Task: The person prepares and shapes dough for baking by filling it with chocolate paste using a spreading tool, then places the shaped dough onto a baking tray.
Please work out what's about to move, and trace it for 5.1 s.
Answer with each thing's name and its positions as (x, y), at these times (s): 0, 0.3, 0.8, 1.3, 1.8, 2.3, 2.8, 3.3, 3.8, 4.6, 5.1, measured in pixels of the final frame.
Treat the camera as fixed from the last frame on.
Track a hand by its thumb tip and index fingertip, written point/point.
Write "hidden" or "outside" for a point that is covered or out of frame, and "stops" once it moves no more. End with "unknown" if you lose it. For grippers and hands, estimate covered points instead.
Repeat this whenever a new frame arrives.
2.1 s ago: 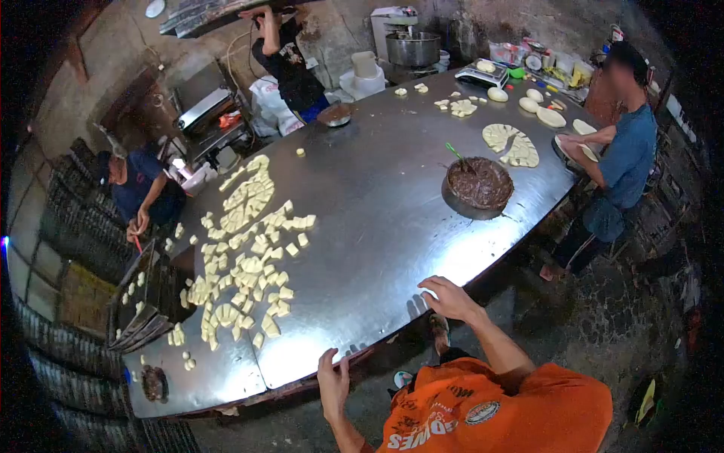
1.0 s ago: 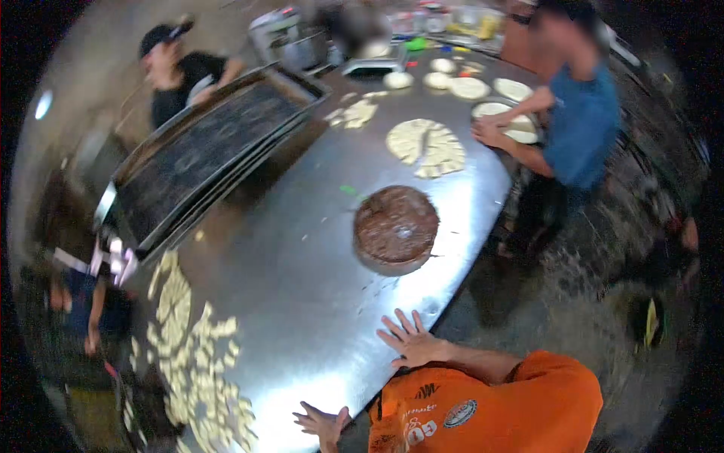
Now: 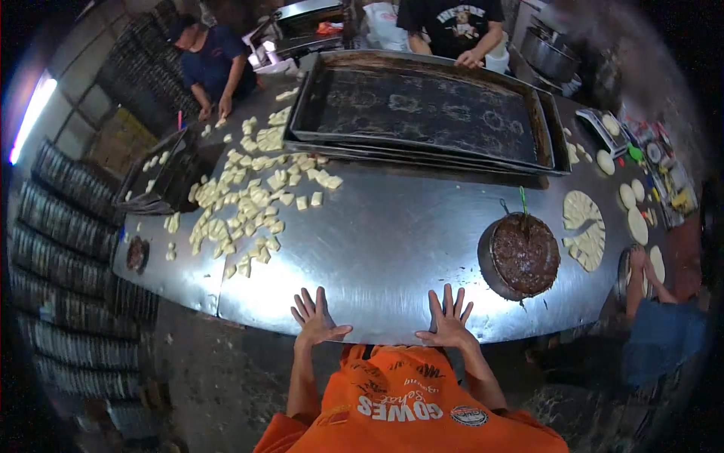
left hand: (353, 331)/(316, 289) (353, 332)/(317, 290) (352, 330)/(319, 292) (299, 221)/(293, 208) (338, 199)/(338, 188) (308, 261)/(305, 234) (321, 178)/(323, 159) (268, 251)/(264, 239) (314, 278)/(322, 267) (334, 310)/(335, 302) (351, 298)/(348, 291)
right hand: (415, 340)/(434, 294) (412, 331)/(429, 289) (361, 293)/(368, 269) (350, 295)/(355, 272) (356, 296)/(364, 279) (362, 283)/(363, 265) (370, 292)/(380, 278) (362, 284)/(370, 269) (326, 294)/(331, 276) (386, 311)/(388, 304) (385, 301)/(384, 293)

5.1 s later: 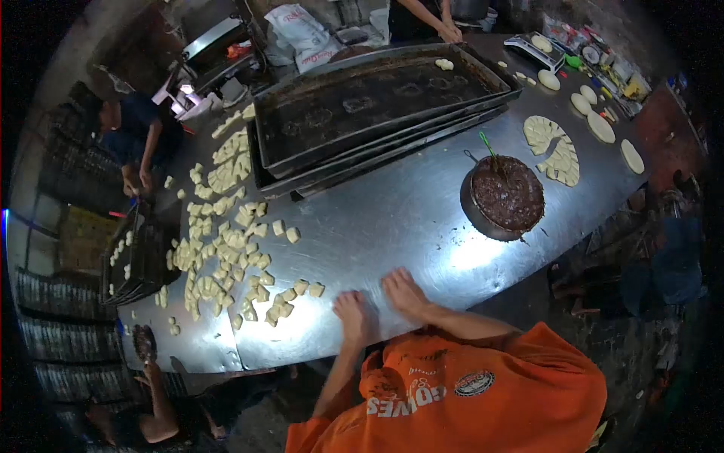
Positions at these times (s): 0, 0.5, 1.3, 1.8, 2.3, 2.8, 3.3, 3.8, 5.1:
small dough ball: hidden (413, 294) (379, 235) stops
small dough ball: hidden (361, 315) (367, 279) stops
small dough ball: hidden hidden (347, 319) hidden hidden hidden (339, 272) (335, 261) (335, 261)
small dough ball: hidden hidden (364, 302) hidden hidden hidden hidden (380, 266) (380, 266)
left hand: (361, 300)/(356, 294) (361, 313)/(356, 309) (334, 335)/(321, 324) (365, 317)/(357, 309) (337, 310)/(328, 307) (340, 297)/(334, 297) (336, 279)/(331, 266) (259, 367)/(250, 380) (278, 316)/(280, 304)
right hand: (394, 290)/(391, 283) (405, 299)/(402, 290) (372, 309)/(368, 295) (391, 325)/(386, 318) (402, 286)/(400, 283) (401, 277)/(398, 273) (385, 262)/(384, 252) (416, 146)/(420, 137) (420, 133)/(424, 128)

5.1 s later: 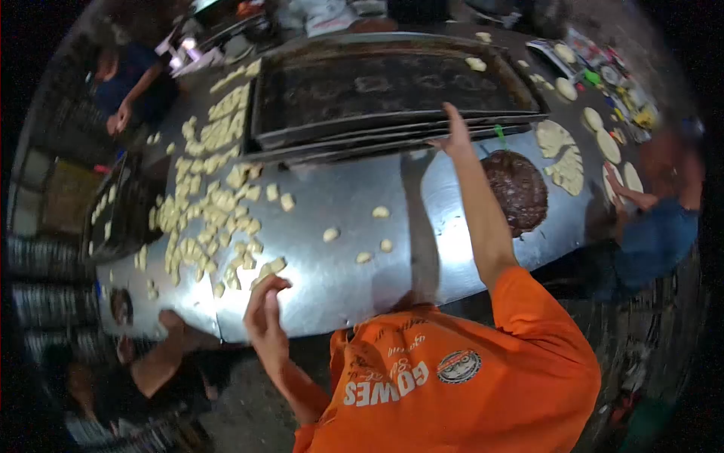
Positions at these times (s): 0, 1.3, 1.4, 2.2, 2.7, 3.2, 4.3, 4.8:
small dough ball: (381, 212) (383, 211) (380, 211) (354, 235) stops
small dough ball: (386, 245) (404, 251) (406, 250) (425, 239) (503, 207) (498, 202) hidden (384, 251)
left hand: (274, 294)/(277, 279) (380, 218)/(385, 203) (381, 217)/(381, 205) (418, 235)/(415, 234) (425, 245)/(424, 233) (416, 234)/(416, 224) (399, 264)/(401, 233) (387, 257)/(386, 240)
right hand: (439, 114)/(442, 110) (401, 251)/(396, 245) (406, 243)/(403, 236) (432, 241)/(423, 231) (502, 211)/(502, 205) (498, 201)/(494, 200) (407, 247)/(405, 237) (396, 254)/(394, 245)

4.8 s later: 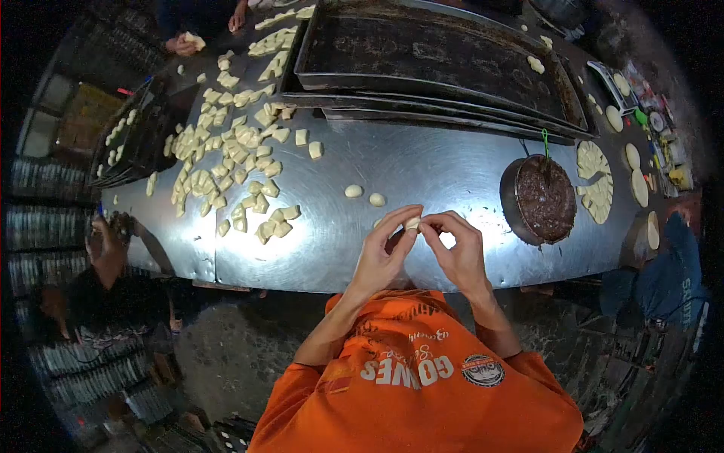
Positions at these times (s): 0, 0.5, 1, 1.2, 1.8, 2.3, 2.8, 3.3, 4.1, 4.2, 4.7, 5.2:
small dough ball: (377, 224) (377, 224) (377, 224) (377, 224) (377, 218) (377, 204) (423, 214) (522, 208) (476, 216) (459, 222) (420, 206) (401, 222)
small dough ball: (413, 223) (419, 226) hidden hidden hidden hidden hidden (425, 207) stops
left hand: (415, 231)/(418, 213) (380, 217)/(372, 195) (337, 232)/(339, 223) (351, 231)/(353, 222) (369, 223)/(369, 211) (367, 212)/(368, 199) (419, 215)/(417, 209) (453, 253)/(448, 219) (464, 218)/(465, 194) (449, 211)/(450, 188) (391, 203)/(403, 177) (394, 222)/(400, 209)
right hand: (424, 230)/(425, 220) (426, 240)/(426, 233) (416, 225)/(414, 220) (405, 234)/(403, 224) (423, 209)/(425, 203) (413, 201)/(411, 190) (440, 214)/(430, 206) (519, 215)/(520, 211) (491, 215)/(483, 203) (473, 219)/(464, 208) (429, 226)/(425, 204) (407, 229)/(404, 214)

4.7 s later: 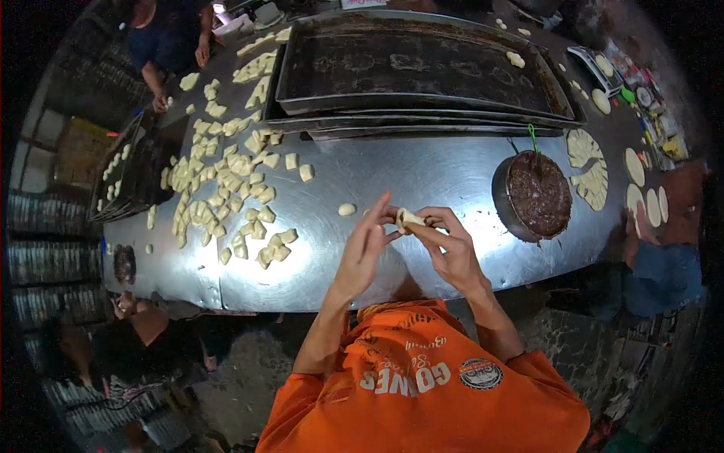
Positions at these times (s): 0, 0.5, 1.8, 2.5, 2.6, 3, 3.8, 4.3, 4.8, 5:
small dough ball: (371, 216) (371, 216) (371, 216) (371, 216) (371, 216) (372, 216) (423, 228) (517, 196) (508, 205) (467, 222)
small dough ball: (407, 221) (391, 238) hidden hidden hidden (427, 238) (431, 231) stops
left hand: (377, 222)/(388, 194) (384, 239)/(390, 225) (320, 257)/(314, 244) (337, 242)/(332, 226) (349, 232)/(348, 216) (366, 226)/(376, 212) (415, 227)/(415, 226) (433, 234)/(436, 225) (450, 233)/(453, 215) (450, 225)/(452, 204)
right hand: (419, 239)/(412, 219) (397, 245)/(392, 230) (383, 262)/(378, 258) (385, 259)/(381, 249) (385, 251)/(381, 240) (422, 245)/(424, 229) (436, 225)/(425, 215) (521, 201)/(520, 193) (516, 203)/(509, 194) (482, 219)/(471, 206)

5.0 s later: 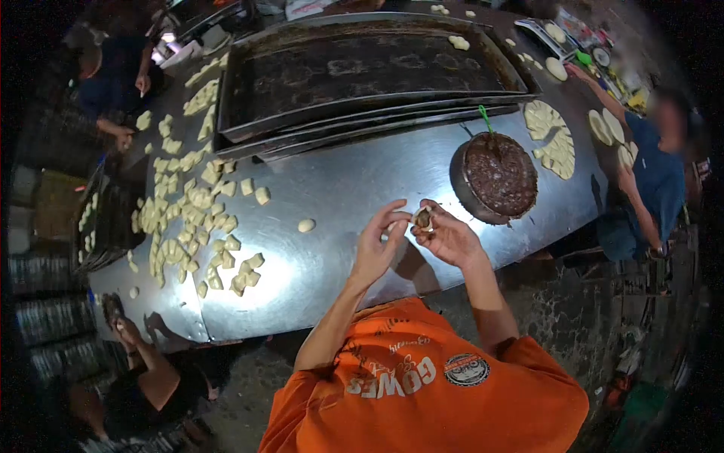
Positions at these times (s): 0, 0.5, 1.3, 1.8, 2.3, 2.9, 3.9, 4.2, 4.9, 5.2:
small dough ball: (423, 219) (356, 224) (335, 251) (339, 262) hidden hidden hidden hidden hidden hidden
small dough ball: (307, 225) (307, 225) (307, 225) (307, 225) (307, 225) (309, 224) (385, 227) (428, 226) (470, 190) (415, 219)
left hand: (403, 227)/(402, 205) (335, 240)/(334, 209) (337, 261)/(332, 244) (282, 275)/(274, 263) (274, 281)/(269, 270) (304, 235)/(302, 219) (376, 230)/(374, 227) (407, 248)/(405, 231) (405, 235)/(405, 215) (398, 222)/(393, 200)
right hand: (437, 214)/(424, 203) (369, 239)/(360, 218) (346, 252)/(343, 238) (350, 268)/(350, 263) (338, 270)/(338, 262) (348, 256)/(344, 246) (397, 228)/(386, 218) (440, 225)/(433, 213) (478, 188)/(471, 180) (432, 213)/(420, 205)

